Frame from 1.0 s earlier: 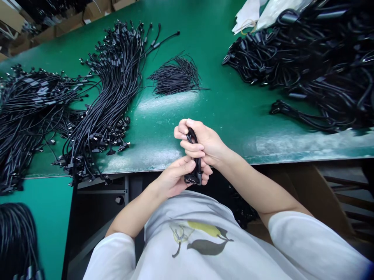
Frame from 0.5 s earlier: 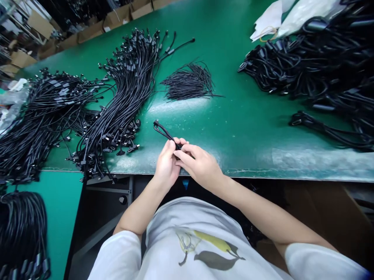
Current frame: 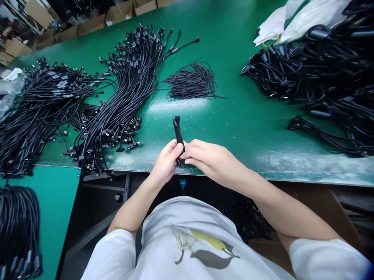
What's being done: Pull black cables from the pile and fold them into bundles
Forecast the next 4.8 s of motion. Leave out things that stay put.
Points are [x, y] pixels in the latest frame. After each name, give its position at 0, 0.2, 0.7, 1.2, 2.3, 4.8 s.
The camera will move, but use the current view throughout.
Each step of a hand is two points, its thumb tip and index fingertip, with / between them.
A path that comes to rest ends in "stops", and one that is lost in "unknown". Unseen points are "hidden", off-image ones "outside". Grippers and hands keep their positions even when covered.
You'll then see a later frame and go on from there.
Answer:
black cable with plugs: [179, 142] [183, 142] [194, 148] [197, 159] [174, 140] hidden
left hand: [184, 142]/[186, 147] [185, 144]/[187, 148] [193, 152]/[192, 156] [196, 158]/[205, 164] [171, 138]/[180, 142] unknown
right hand: [189, 157]/[183, 160] [187, 160]/[182, 162] [188, 144]/[188, 129] [194, 133]/[196, 150] [226, 100]/[229, 101] [185, 169]/[186, 173]

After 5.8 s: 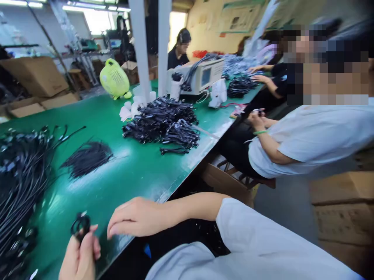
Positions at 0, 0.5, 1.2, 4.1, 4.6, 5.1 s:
black cable with plugs: hidden [110, 220] [111, 223] [88, 257] [43, 240] [40, 229]
right hand: [110, 236]/[109, 239] [123, 214]/[119, 208] [115, 228]/[110, 214] [103, 236]/[107, 236] [124, 192]/[123, 188] [123, 199]/[117, 195]

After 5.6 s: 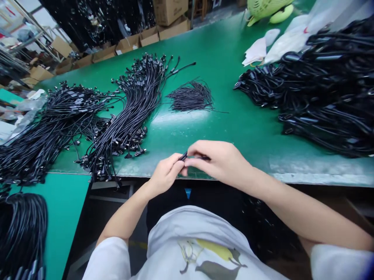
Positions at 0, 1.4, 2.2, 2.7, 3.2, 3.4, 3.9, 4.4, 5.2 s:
black cable with plugs: [188, 157] [185, 152] [183, 153] [185, 156] [202, 174] [199, 171] [193, 162] [194, 170] [182, 145]
thin black twist tie: [221, 112] [221, 112] [221, 112] [221, 112] [221, 112] [221, 112] [221, 112] [221, 112] [230, 121]
left hand: [185, 160]/[189, 165] [175, 148]/[185, 156] [167, 146]/[184, 161] [194, 165]/[193, 163] [202, 179]/[206, 187] [202, 167]/[206, 178] [195, 162]/[194, 172] [196, 165]/[194, 175] [184, 146]/[186, 154]
right hand: [187, 160]/[190, 157] [191, 145]/[189, 142] [195, 144]/[189, 132] [193, 147]/[188, 146] [193, 145]/[193, 146] [193, 136]/[191, 140] [197, 157]/[189, 154] [202, 166]/[207, 170] [230, 125]/[233, 127]

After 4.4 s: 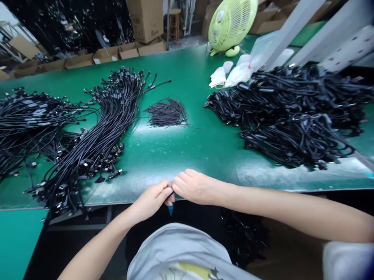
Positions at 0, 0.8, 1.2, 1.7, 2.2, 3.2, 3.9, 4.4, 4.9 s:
black cable with plugs: [171, 191] [159, 165] [166, 168] [168, 184] [161, 178] [164, 183] [149, 178] [151, 175] [151, 172]
thin black twist tie: [196, 128] [201, 138] [157, 169] hidden hidden [166, 189] [158, 183] [153, 179] [154, 175]
left hand: [173, 186]/[172, 196] [160, 167]/[163, 173] [163, 174]/[167, 178] [163, 185]/[166, 190] [162, 181]/[168, 179] [167, 198]/[181, 203] [144, 166]/[153, 173] [143, 166]/[161, 164] [143, 163]/[156, 169]
right hand: [179, 187]/[184, 190] [203, 142]/[205, 144] [170, 183]/[170, 184] [164, 193]/[162, 187] [165, 179]/[168, 182] [169, 181]/[171, 187] [166, 194]/[171, 189] [162, 194]/[160, 186] [166, 190]/[154, 185]

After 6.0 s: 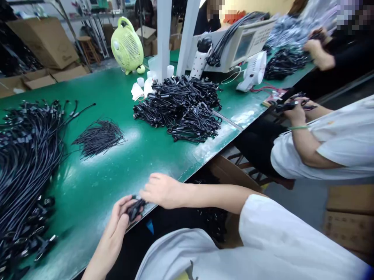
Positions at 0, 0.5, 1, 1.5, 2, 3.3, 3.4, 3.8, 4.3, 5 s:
black cable with plugs: hidden hidden hidden outside hidden [41, 232] [48, 225] [94, 232] [102, 226] [102, 235]
left hand: [122, 210]/[128, 200] [64, 242]/[75, 225] outside outside unknown

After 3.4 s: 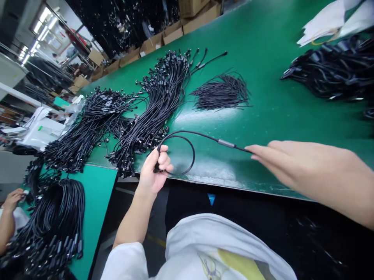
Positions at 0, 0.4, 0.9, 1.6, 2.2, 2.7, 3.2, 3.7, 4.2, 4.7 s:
black cable with plugs: [187, 138] [216, 164] [214, 165] [216, 171] [221, 184] [230, 179] [238, 180] [220, 168] [217, 169] [216, 166]
left hand: [162, 150]/[169, 149] [202, 166]/[209, 172] [187, 154]/[198, 172] [206, 168]/[213, 178] [229, 197]/[236, 201] [243, 205]/[236, 195] [232, 181]/[251, 197] [221, 175]/[219, 183] [216, 179]/[219, 163] [204, 159]/[205, 164]
right hand: [256, 163]/[248, 161] [225, 166]/[223, 158] [227, 154]/[224, 162] [221, 163]/[216, 165] [209, 154]/[210, 158] [221, 143]/[221, 147] [236, 136]/[235, 152] [234, 163]/[222, 163] [232, 173]/[240, 177] [232, 167]/[225, 156]

